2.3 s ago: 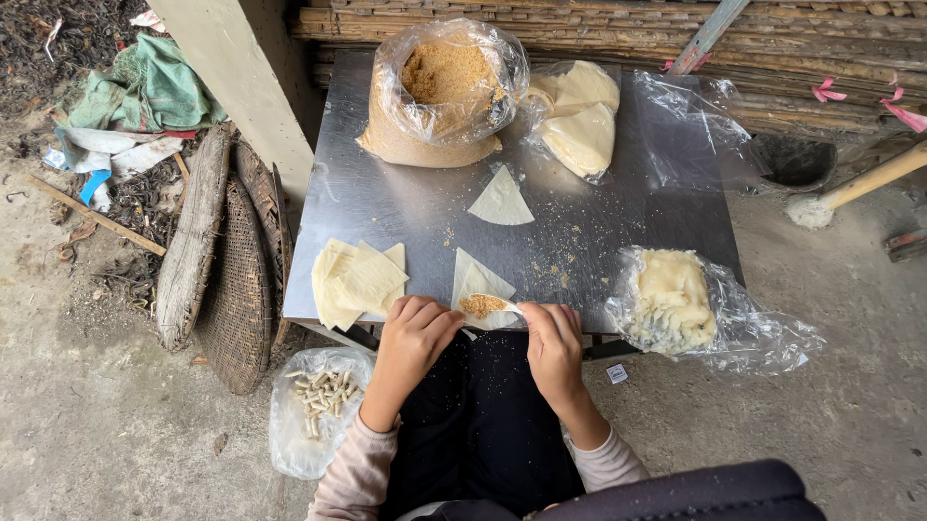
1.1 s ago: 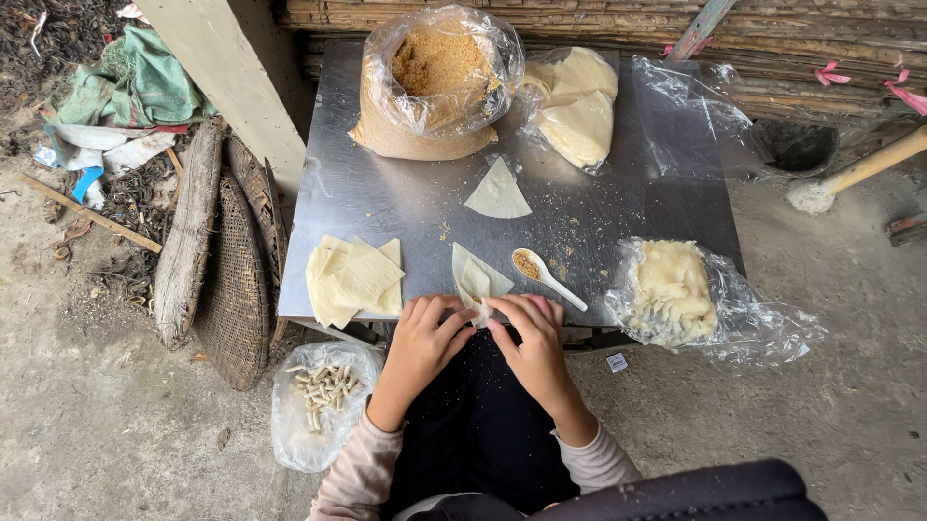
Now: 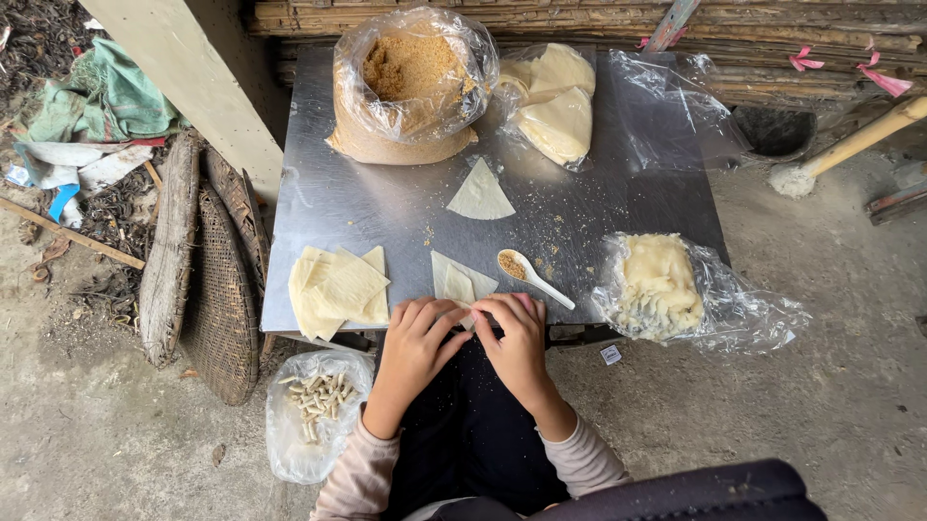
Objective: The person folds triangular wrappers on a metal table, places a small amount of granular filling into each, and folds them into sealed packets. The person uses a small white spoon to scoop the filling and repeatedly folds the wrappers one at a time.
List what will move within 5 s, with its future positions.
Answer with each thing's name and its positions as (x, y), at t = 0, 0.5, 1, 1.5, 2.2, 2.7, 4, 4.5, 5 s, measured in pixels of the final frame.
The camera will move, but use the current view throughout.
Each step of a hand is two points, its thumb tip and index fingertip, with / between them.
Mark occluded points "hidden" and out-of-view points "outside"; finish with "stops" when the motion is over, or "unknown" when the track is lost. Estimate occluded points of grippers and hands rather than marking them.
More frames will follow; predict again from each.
triangular pastry wrapper: (462, 292) (461, 294) (459, 292) (457, 288) (456, 284) (454, 278) (445, 270) (450, 263) (456, 256)
left hand: (468, 333)/(461, 310) (467, 336)/(464, 312) (459, 326)/(458, 313) (452, 311)/(450, 304) (452, 303)/(450, 295) (450, 298)/(447, 284) (442, 289)/(440, 272) (441, 293)/(437, 283) (443, 298)/(439, 289)
right hand: (473, 312)/(477, 304) (478, 322)/(479, 298) (472, 333)/(473, 303) (464, 304)/(465, 296) (463, 296)/(459, 287) (457, 299)/(454, 284) (456, 289)/(451, 272) (458, 277)/(453, 261) (446, 271)/(458, 238)

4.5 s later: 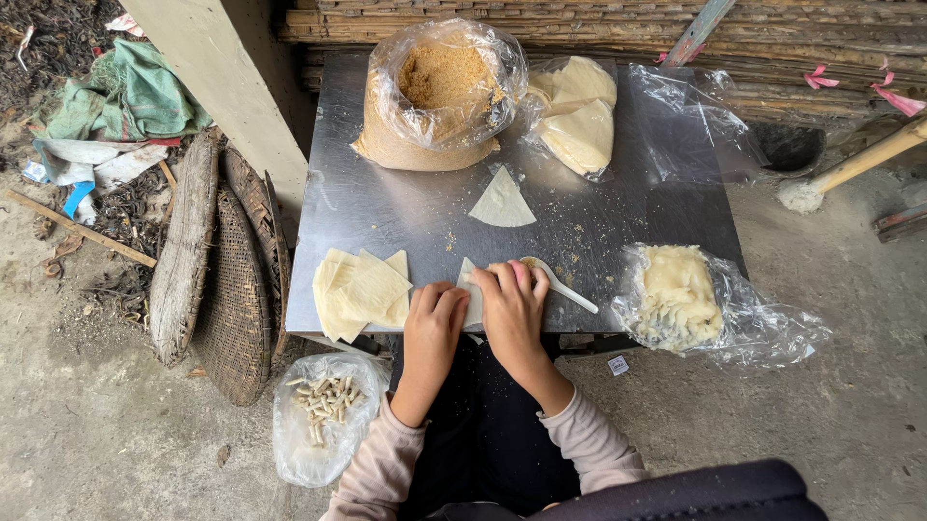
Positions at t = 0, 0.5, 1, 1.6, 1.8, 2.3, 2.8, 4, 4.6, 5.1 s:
small white spoon: (555, 282) (555, 282) (555, 282) (555, 282) (555, 282) (538, 297) (489, 308) (535, 267) (523, 255) (523, 255)
triangular pastry wrapper: (475, 271) (480, 264) (485, 258) (342, 394) hidden hidden hidden hidden hidden hidden
triangular pastry wrapper: (472, 300) (472, 300) (472, 300) (472, 300) (472, 300) (472, 300) (497, 320) (513, 306) (516, 303) (505, 308)
left hand: (466, 301)/(463, 290) (467, 306)/(464, 296) (468, 305)/(465, 296) (351, 405)/(343, 395) (315, 411)/(297, 405) (452, 369)/(450, 359) (451, 332)/(450, 320) (466, 319)/(469, 302) (478, 326)/(478, 312) (467, 328)/(465, 319)
right hand: (482, 285)/(478, 269) (470, 279)/(483, 246) (496, 266)/(503, 258) (570, 305)/(581, 284) (562, 310)/(576, 292) (561, 302)/(561, 295) (511, 315)/(512, 304) (551, 292)/(562, 277) (492, 325)/(497, 299) (474, 335)/(479, 316)

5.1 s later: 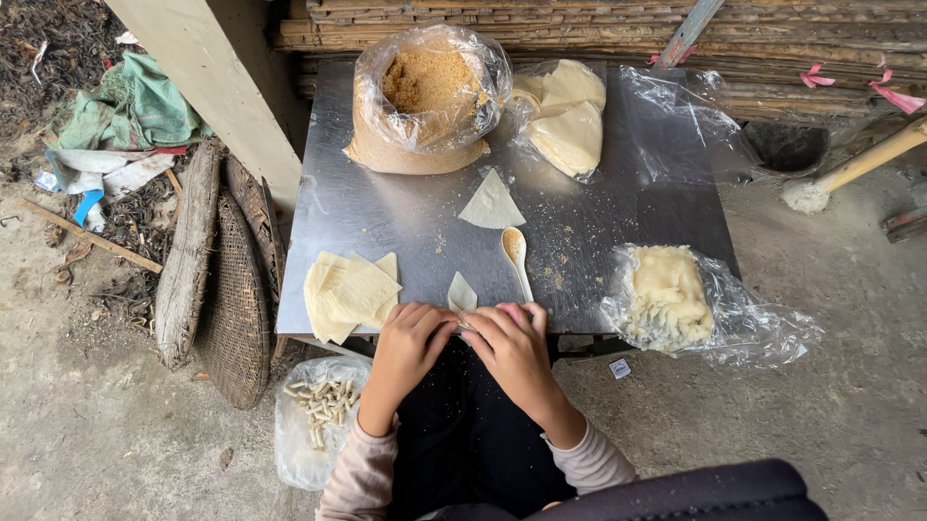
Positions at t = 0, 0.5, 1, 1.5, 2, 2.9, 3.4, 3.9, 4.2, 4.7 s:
small white spoon: (517, 256) (517, 256) (517, 256) (517, 256) (517, 256) (517, 256) (517, 256) (517, 256) (513, 262) (547, 274)
triangular pastry wrapper: (462, 300) (457, 293) (457, 291) (458, 284) (457, 290) (449, 278) (448, 294) hidden hidden hidden
left hand: (454, 327)/(452, 319) (455, 318)/(451, 309) (452, 308)/(450, 298) (448, 299)/(447, 286) (448, 297)/(447, 284) (452, 299)/(452, 278) (440, 303)/(433, 288) (283, 422)/(272, 415) (355, 389)/(338, 394) (467, 240)/(474, 222)
right hand: (462, 335)/(467, 316) (460, 316)/(459, 302) (458, 312)/(455, 299) (464, 303)/(457, 290) (456, 300)/(454, 278) (462, 286)/(457, 270) (514, 295)/(521, 273) (515, 301)/(521, 281) (513, 306)/(524, 284) (579, 307)/(575, 292)

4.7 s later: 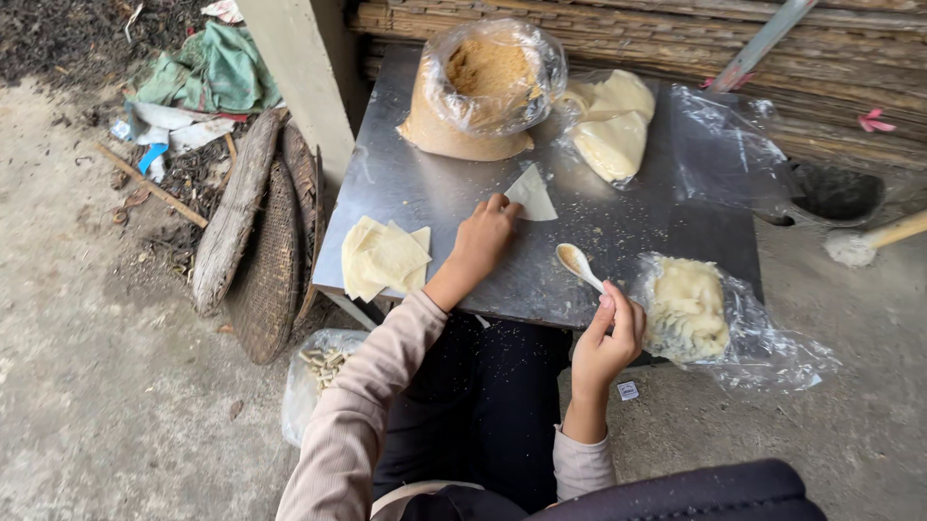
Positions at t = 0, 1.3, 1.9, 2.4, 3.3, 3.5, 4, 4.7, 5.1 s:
small white spoon: (581, 268) (486, 69) (557, 119) (559, 202) (617, 200) stops
triangular pastry wrapper: (532, 197) (532, 197) (532, 197) (543, 195) (542, 193) (538, 187) stops
left hand: (508, 224)/(517, 208) (511, 196)/(510, 197) (507, 201)/(513, 197) (519, 203)/(519, 199) (521, 211)/(535, 202) (522, 214)/(530, 205) (532, 192)/(533, 187) stops
right hand: (609, 298)/(608, 283) (512, 71)/(497, 61) (605, 143)/(598, 129) (587, 223)/(580, 207) (561, 213)/(568, 210) (555, 204)/(557, 195) (539, 197)/(538, 187) (538, 196)/(536, 183) (540, 187)/(540, 182)

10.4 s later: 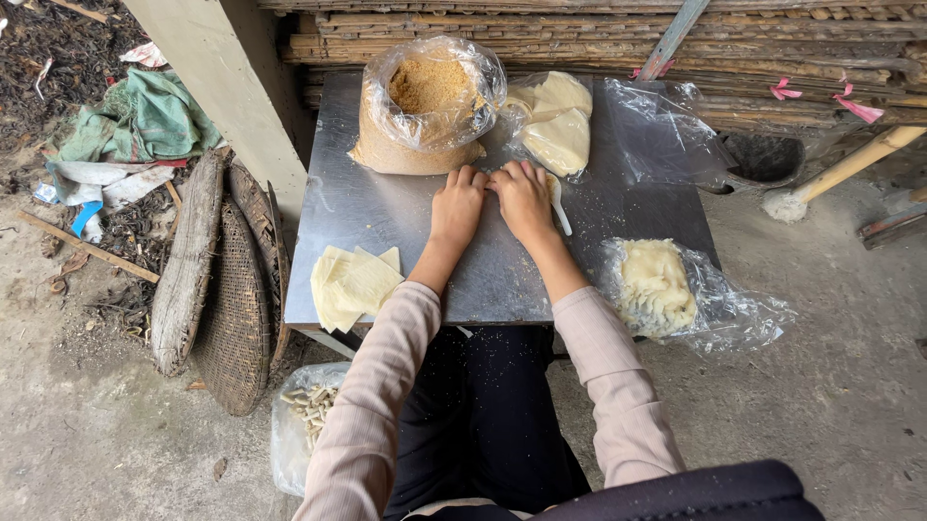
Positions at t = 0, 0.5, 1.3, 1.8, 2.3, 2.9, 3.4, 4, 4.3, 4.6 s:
triangular pastry wrapper: (488, 182) (491, 202) (492, 192) (332, 401) hidden hidden hidden hidden hidden hidden
triangular pastry wrapper: hidden hidden hidden hidden (368, 286) (366, 270) (366, 267) (477, 200) stops
left hand: (481, 190)/(482, 181) (481, 205)/(480, 201) (481, 199)/(482, 186) (321, 412)/(328, 396) (310, 391)/(307, 388) (348, 301)/(343, 284) (352, 289)/(345, 282) (348, 269)/(332, 243) (346, 278)/(335, 247) (345, 273)/(339, 258)
right hand: (492, 181)/(494, 178) (493, 208)/(493, 199) (523, 181)/(519, 158) (555, 267)/(549, 253) (535, 300)/(530, 287) (509, 308)/(502, 297) (406, 306)/(402, 273) (473, 213)/(474, 206) (475, 243)/(476, 217) (465, 250)/(468, 225)

